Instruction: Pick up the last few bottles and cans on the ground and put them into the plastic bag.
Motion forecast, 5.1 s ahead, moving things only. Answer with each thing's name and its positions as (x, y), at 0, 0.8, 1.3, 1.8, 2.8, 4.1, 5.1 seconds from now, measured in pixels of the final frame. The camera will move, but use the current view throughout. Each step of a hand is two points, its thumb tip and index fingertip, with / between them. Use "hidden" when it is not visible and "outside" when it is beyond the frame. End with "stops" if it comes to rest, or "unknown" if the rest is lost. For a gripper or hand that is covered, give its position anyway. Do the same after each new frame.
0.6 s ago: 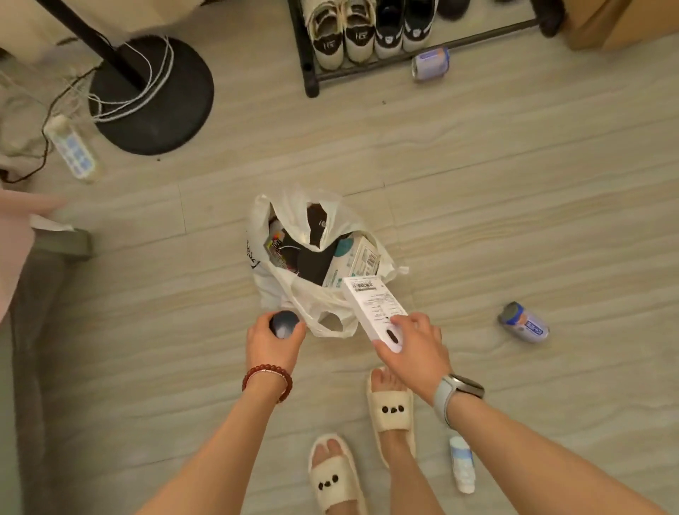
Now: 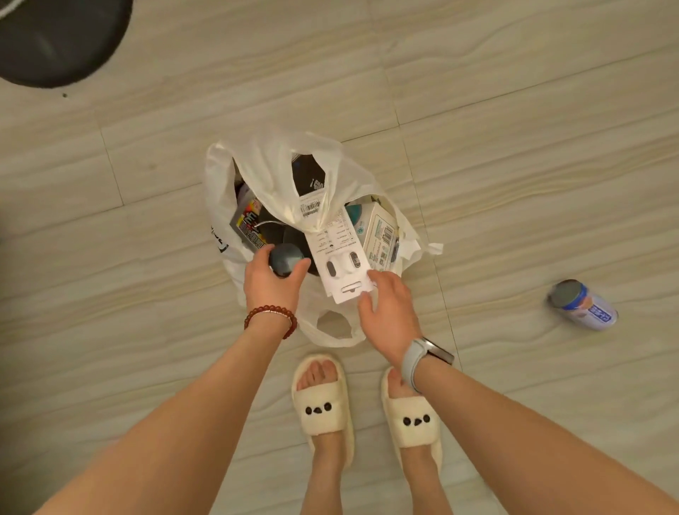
flat white product box: (339, 255) (270, 277) stops
lavender and blue can: (582, 304) (582, 304) (582, 304) (582, 304) (570, 319) (324, 353) (236, 265)
small white bottle with blue label: (502, 474) (502, 474) (502, 474) (510, 479) (569, 424) (509, 416) (258, 197)
left hand: (307, 257)/(272, 241) (482, 418)/(485, 372) (584, 451)/(584, 411) (541, 344)/(585, 318) (551, 327)/(588, 326) (350, 327)/(324, 342) (294, 260)/(265, 263)
right hand: (365, 291)/(370, 269) (539, 476)/(537, 449) outside (494, 454)/(505, 447) (540, 401)/(553, 404) (462, 371)/(472, 349) (352, 214)/(352, 162)

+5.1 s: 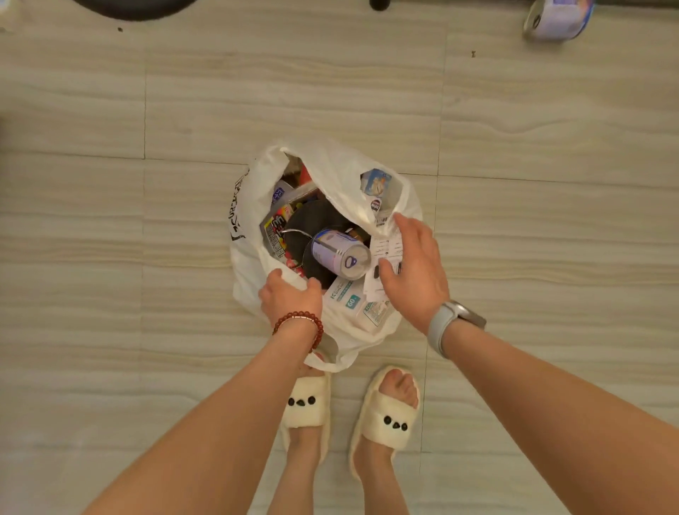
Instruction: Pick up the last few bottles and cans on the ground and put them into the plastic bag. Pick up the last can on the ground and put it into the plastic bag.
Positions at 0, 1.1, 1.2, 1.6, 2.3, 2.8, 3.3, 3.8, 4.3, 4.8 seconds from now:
lavender and blue can: (558, 18) (558, 18) (558, 18) (558, 18) (558, 18) (558, 18) (558, 18) (541, 28) (548, 61) (535, 43)
white plastic bag: (324, 253) (311, 269) (312, 266) (311, 266) (284, 261) stops
left hand: (310, 277)/(278, 270) (100, 293)/(109, 279) (158, 310)/(160, 291) (229, 361)/(206, 311) (670, 260)/(595, 212) outside outside (487, 106)/(456, 73) (484, 114)/(455, 94) (529, 195)/(475, 192)
right hand: (384, 256)/(399, 208) (395, 166)/(396, 178) (379, 220)/(381, 223) (418, 318)/(397, 273) outside outside outside (540, 44)/(538, 4) (546, 76)/(528, 50) (530, 81)/(462, 32)

